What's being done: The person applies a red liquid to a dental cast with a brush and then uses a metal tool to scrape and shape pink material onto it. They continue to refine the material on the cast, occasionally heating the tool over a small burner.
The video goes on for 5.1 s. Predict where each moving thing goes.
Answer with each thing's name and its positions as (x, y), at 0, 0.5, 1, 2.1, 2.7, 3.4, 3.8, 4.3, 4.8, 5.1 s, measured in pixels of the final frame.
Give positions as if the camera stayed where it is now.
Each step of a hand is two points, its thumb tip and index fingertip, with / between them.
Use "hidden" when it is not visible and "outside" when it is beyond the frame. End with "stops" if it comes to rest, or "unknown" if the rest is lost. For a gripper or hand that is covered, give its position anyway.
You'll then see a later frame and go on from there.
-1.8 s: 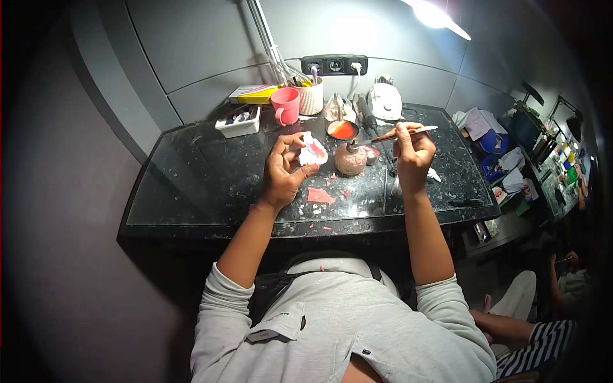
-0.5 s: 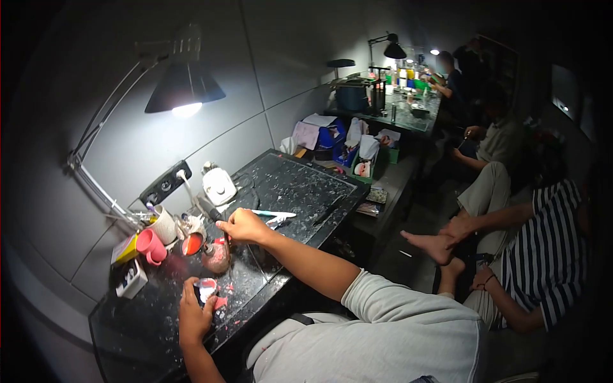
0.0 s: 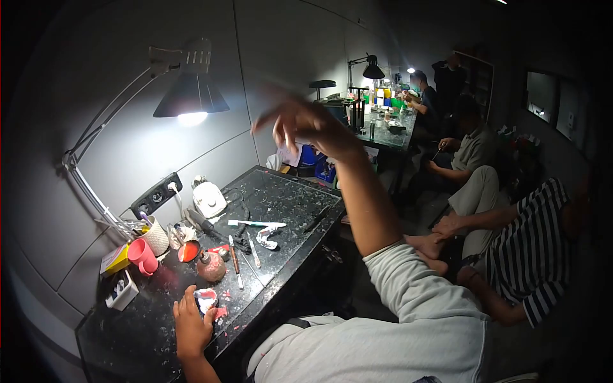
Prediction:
left hand: (213, 309)/(192, 285) (214, 308)/(193, 284) (208, 307)/(184, 281) (188, 300)/(187, 300) (183, 297)/(183, 290) (193, 300)/(187, 303) (196, 297)/(189, 304) (196, 301)/(184, 295) (209, 310)/(192, 291) (212, 308)/(194, 290)
right hand: (286, 131)/(269, 114) (330, 245)/(305, 238) (375, 211)/(358, 203) (314, 229)/(308, 219) (339, 183)/(334, 186) (302, 182)/(301, 172) (295, 199)/(304, 192) (291, 197)/(300, 201) (273, 210)/(275, 211) (234, 260)/(241, 254)

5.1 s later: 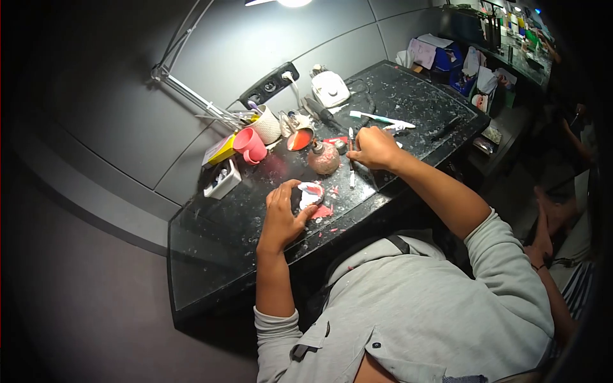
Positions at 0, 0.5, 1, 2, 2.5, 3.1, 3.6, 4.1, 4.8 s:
white dental cast with pink wax: (310, 194) (281, 180) (262, 164) (264, 166) (268, 168) (270, 169) (274, 170) (279, 171) (282, 172)
wax knife with brown wooden handle: (351, 157) (350, 104) (340, 103) (340, 112) (341, 113) (335, 114) (336, 112) (330, 123) (322, 144)
left hand: (314, 204)/(298, 182) (291, 188)/(267, 163) (275, 169)/(250, 148) (272, 176)/(247, 147) (278, 180)/(255, 149) (278, 183)/(257, 150) (281, 185)/(262, 151) (284, 187)/(267, 151) (288, 187)/(271, 151)
right hand: (350, 155)/(359, 150) (345, 108)/(352, 113) (335, 105)/(334, 102) (337, 110)/(336, 108) (338, 112)/(335, 110) (335, 115)/(330, 109) (334, 115)/(329, 108) (330, 125)/(325, 118) (321, 150)/(311, 143)

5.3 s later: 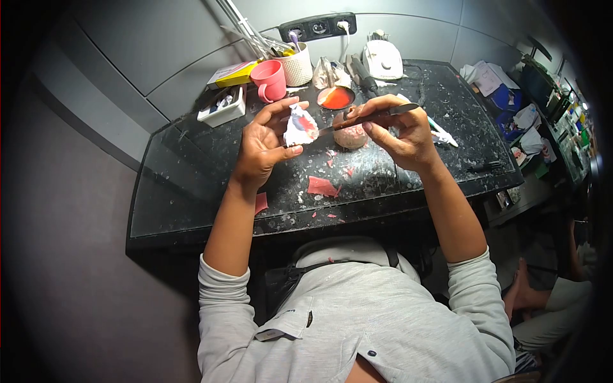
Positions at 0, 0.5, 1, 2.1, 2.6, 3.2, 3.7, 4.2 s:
wax knife with brown wooden handle: (369, 117) (362, 120) (359, 122) (395, 92) (384, 97) (364, 117) (367, 112) (391, 92)
left hand: (303, 148)/(298, 97) (306, 151)/(303, 100) (309, 152)/(309, 104) (296, 129)/(295, 96) (293, 128)/(298, 101) (297, 133)/(303, 103) (295, 131)/(303, 102) (294, 124)/(302, 104)
right hand: (368, 121)/(360, 110) (364, 124)/(356, 113) (362, 127)/(353, 116) (391, 93)/(392, 86) (386, 98)/(385, 88) (360, 121)/(353, 107) (365, 118)/(361, 105) (391, 93)/(391, 84)

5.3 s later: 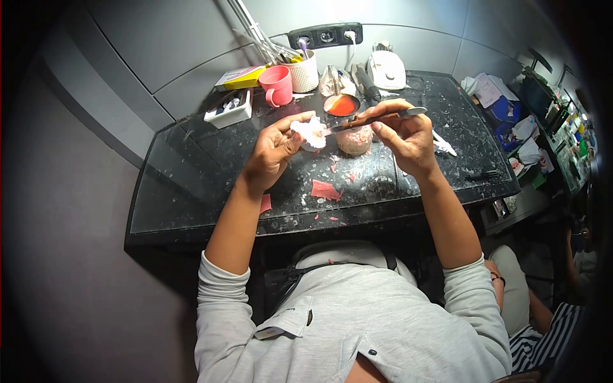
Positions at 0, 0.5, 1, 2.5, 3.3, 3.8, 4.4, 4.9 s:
white dental cast with pink wax: (310, 133) (312, 135) (313, 138) (311, 139) (315, 140) (301, 141) (298, 134) (302, 132)
wax knife with brown wooden handle: (374, 120) (375, 121) (374, 122) (371, 124) (366, 123) (408, 105) (393, 111) (364, 123)
left hand: (302, 129)/(315, 114) (299, 130)/(316, 116) (306, 134)/(319, 119) (303, 142)/(315, 114) (315, 144)/(317, 117) (281, 124)/(314, 123) (271, 128)/(306, 110) (272, 134)/(302, 107)
right hand: (375, 122)/(373, 111) (376, 125)/(372, 112) (370, 129)/(367, 116) (371, 126)/(367, 112) (367, 127)/(363, 117) (409, 103)/(410, 96) (392, 112)/(390, 101) (367, 128)/(362, 114)

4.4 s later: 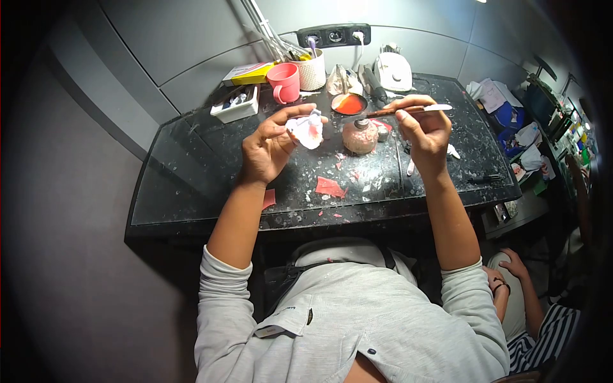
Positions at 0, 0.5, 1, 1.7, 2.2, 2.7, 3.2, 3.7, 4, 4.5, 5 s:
white dental cast with pink wax: (306, 130) (310, 128) (308, 127) (305, 117) (317, 127) (316, 127) (291, 112) (283, 108) (278, 110) (278, 110) (295, 111)
wax knife with brown wooden handle: (400, 111) (372, 121) (377, 119) (405, 106) (377, 124) (378, 123) (401, 112) (401, 110) (406, 109) (397, 112) (385, 149)
left hand: (279, 123)/(314, 106) (280, 128)/(310, 103) (278, 129)/(306, 102) (284, 132)/(297, 93) (302, 148)/(314, 100) (300, 147)/(313, 101) (264, 111)/(290, 91) (259, 103)/(284, 96) (257, 102)/(274, 90) (260, 105)/(279, 99) (282, 108)/(298, 107)
right hand: (399, 112)/(398, 102) (374, 126)/(369, 113) (379, 122)/(375, 110) (403, 104)/(403, 99) (375, 128)/(371, 114) (378, 128)/(373, 115) (401, 109)/(400, 103) (403, 107)/(402, 103) (403, 106)/(402, 102) (398, 102)/(399, 103) (429, 150)/(430, 143)

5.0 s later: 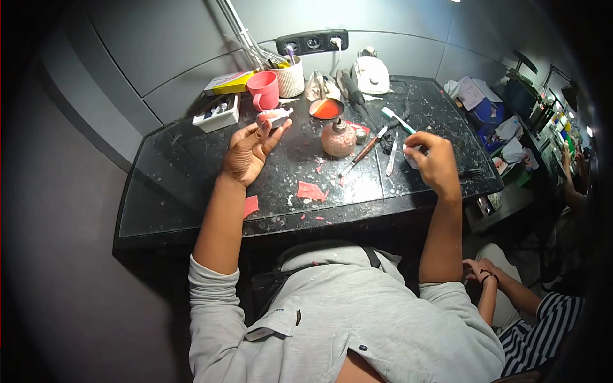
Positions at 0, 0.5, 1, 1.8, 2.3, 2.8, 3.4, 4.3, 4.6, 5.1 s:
white dental cast with pink wax: (274, 118) (266, 124) (271, 123) (309, 210) (307, 212) (308, 212) (305, 218) stops
flat silver metal carving tool: (392, 156) (410, 167) (374, 197) (365, 219) (361, 233) (360, 237) stops
left hand: (261, 116)/(277, 114) (248, 110)/(269, 112) (267, 119)/(274, 118) (319, 215)/(307, 198) (315, 216)/(305, 200) (314, 216)/(303, 198) (317, 222)/(308, 204) (322, 223)/(310, 208) (316, 221)/(305, 205) (317, 222)/(308, 207)
right hand: (407, 149)/(408, 142) (409, 153)/(406, 149) (372, 197)/(372, 191) (335, 218)/(335, 205) (325, 226)/(324, 214) stops

